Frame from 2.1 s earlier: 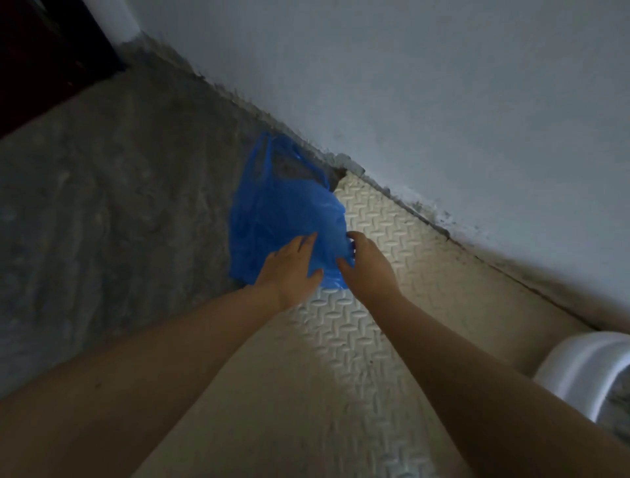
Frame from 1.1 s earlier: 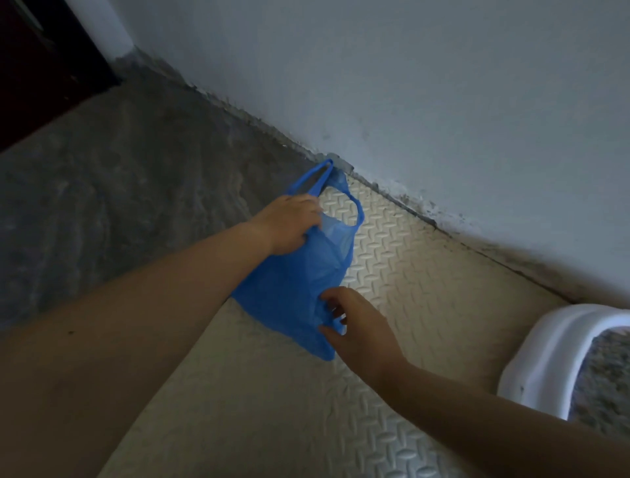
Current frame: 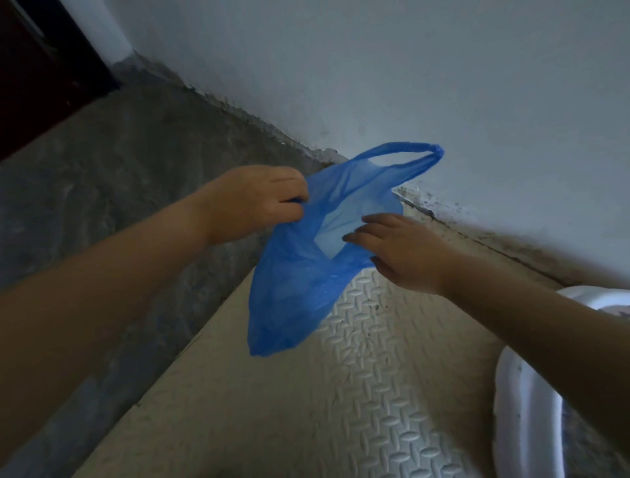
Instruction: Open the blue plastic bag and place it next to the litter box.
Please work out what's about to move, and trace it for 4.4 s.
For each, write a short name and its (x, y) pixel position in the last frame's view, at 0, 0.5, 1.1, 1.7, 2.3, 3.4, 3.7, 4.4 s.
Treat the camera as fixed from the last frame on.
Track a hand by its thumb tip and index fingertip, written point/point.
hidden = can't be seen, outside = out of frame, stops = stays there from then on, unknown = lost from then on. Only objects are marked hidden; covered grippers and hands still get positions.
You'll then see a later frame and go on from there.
blue plastic bag: (317, 241) (335, 227) (355, 240) (355, 227) (354, 226) (348, 268) (355, 251) (359, 264)
left hand: (293, 201)/(291, 211) (289, 190)/(287, 192) (342, 296)/(337, 274) (310, 263)/(300, 274) (322, 264)/(306, 270) (359, 221)/(377, 219) (342, 196)/(376, 193) (336, 206)/(389, 178)
right hand: (379, 263)/(354, 241) (381, 279)/(373, 277) (383, 243)/(374, 208) (387, 230)/(392, 169) (357, 277)/(361, 232) (356, 275)/(355, 236) (352, 295)/(337, 244) (370, 302)/(358, 268)

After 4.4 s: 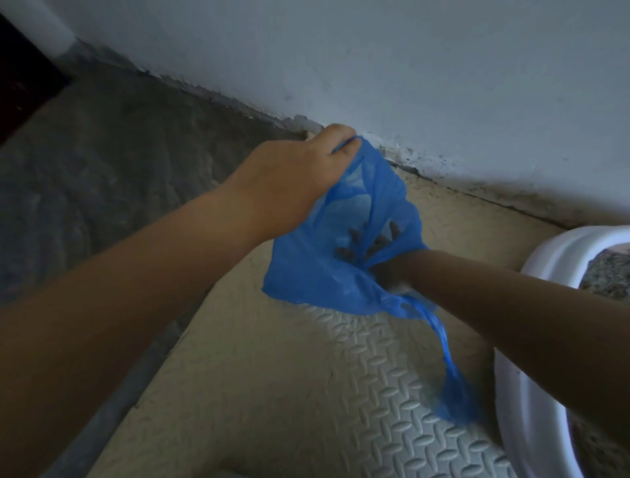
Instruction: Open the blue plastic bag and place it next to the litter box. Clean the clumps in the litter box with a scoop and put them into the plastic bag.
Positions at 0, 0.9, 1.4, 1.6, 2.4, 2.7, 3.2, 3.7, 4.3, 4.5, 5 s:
blue plastic bag: (343, 237) (367, 226) (362, 235) (360, 235) (363, 248) (387, 253) (390, 223) stops
left hand: (295, 178)/(349, 137) (337, 194)/(391, 162) (337, 188)/(384, 164) (336, 189)/(384, 165) (361, 203)/(392, 182) (416, 214)/(425, 180) outside (592, 369)/(597, 301) (577, 343)/(584, 273) (578, 338)/(586, 270) (582, 340)/(592, 270)
right hand: (357, 276)/(341, 242) (471, 160)/(485, 104) (442, 165)/(433, 142) (435, 184)/(427, 140) (445, 158)/(433, 146) (512, 184)/(510, 137) outside outside outside outside outside

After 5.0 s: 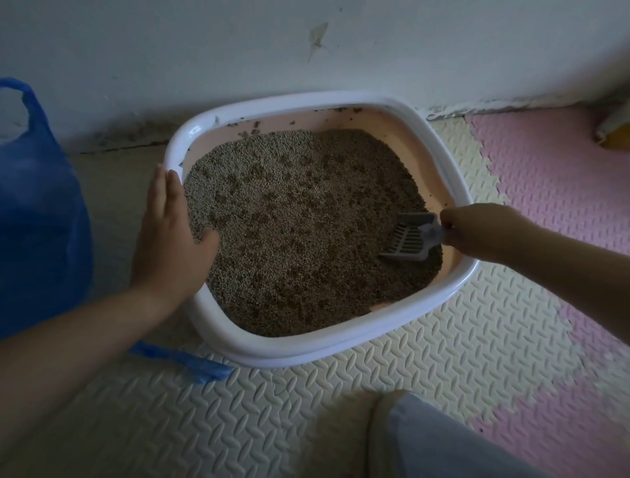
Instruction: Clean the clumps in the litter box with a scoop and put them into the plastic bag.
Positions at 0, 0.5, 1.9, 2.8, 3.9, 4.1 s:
grey slotted litter scoop: (418, 237) (317, 196) (312, 183) (302, 198) (305, 205) (288, 206)
bunch of litter clumps: hidden (293, 190) (302, 183) (292, 204) (305, 208) (289, 209)
left hand: (214, 226)/(174, 168) (204, 221)/(168, 164) stops
right hand: (437, 232)/(441, 230) (351, 198)/(348, 199) (335, 221)/(343, 216) (333, 230)/(340, 223) (336, 240)/(342, 233) (326, 239)/(331, 231)

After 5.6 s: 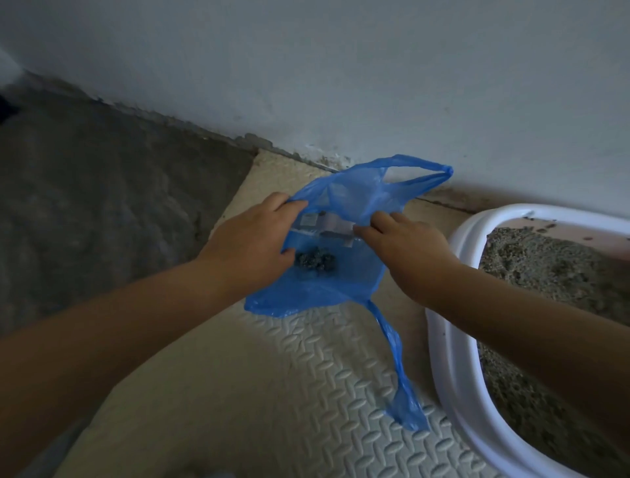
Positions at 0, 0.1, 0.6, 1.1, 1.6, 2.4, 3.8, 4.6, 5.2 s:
blue plastic bag: (330, 246) (331, 248) (335, 242) (326, 229) stops
grey slotted litter scoop: (330, 227) (331, 228) (361, 248) (566, 323) outside (581, 431) (600, 361) (622, 365) (609, 363)
bunch of litter clumps: hidden hidden hidden hidden hidden (505, 405) (550, 342) (576, 346) (561, 347)
left hand: (295, 240)/(307, 189) (297, 241)/(309, 190) (314, 241)/(323, 193) (462, 298)/(469, 245) (484, 333)/(486, 270) (489, 325)/(481, 270) (496, 324)/(491, 268) stops
right hand: (394, 256)/(356, 220) (396, 252)/(357, 218) (415, 264)/(392, 248) outside/(619, 337) outside outside/(604, 434) outside outside outside

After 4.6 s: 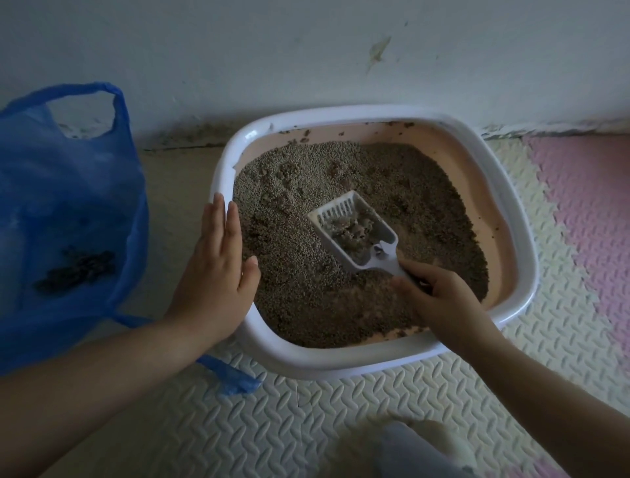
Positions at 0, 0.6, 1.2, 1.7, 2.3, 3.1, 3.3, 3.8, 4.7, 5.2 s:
blue plastic bag: (67, 229) (67, 229) (67, 229) (67, 229) (83, 246) (72, 218) stops
grey slotted litter scoop: (364, 239) (353, 243) (343, 235) (136, 230) (25, 232) (303, 227) (396, 248) (423, 258) (299, 257) (378, 215)
bunch of litter clumps: (354, 235) (344, 241) (335, 234) (169, 230) (80, 272) stops
bunch of litter clumps: hidden hidden hidden hidden hidden hidden hidden hidden (273, 251) (364, 195)
left hand: (256, 256)/(234, 203) (255, 253)/(234, 202) (254, 254)/(229, 198) outside outside (194, 253)/(181, 189) (273, 236)/(249, 178) (261, 228)/(243, 179) (248, 226)/(231, 175) (252, 232)/(234, 176)
right hand: (393, 281)/(381, 264) (391, 285)/(379, 263) (379, 272)/(375, 250) (194, 238)/(184, 220) (178, 249)/(91, 212) (351, 248)/(340, 223) (440, 265)/(428, 245) (455, 250)/(458, 259) (323, 269)/(325, 270) (411, 255)/(401, 239)

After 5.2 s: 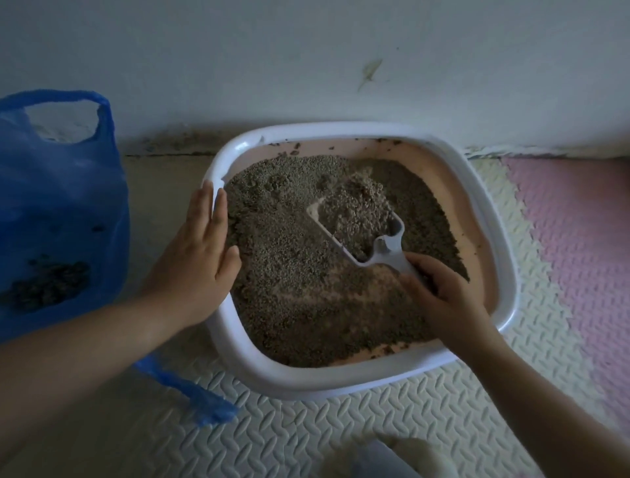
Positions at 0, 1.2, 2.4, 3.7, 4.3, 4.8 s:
blue plastic bag: (59, 222) (59, 222) (59, 222) (15, 257) outside outside
grey slotted litter scoop: (367, 232) (375, 233) (369, 241) outside (39, 246) (323, 254)
bunch of litter clumps: (354, 212) (363, 227) (363, 235) (33, 291) stops
left hand: (240, 247)/(222, 188) (236, 248)/(221, 193) (236, 250)/(219, 191) outside outside (231, 244)/(216, 181)
right hand: (399, 272)/(390, 256) (399, 284)/(389, 269) (400, 296)/(388, 280) (81, 253)/outside (132, 242)/(91, 228) (372, 275)/(357, 263)

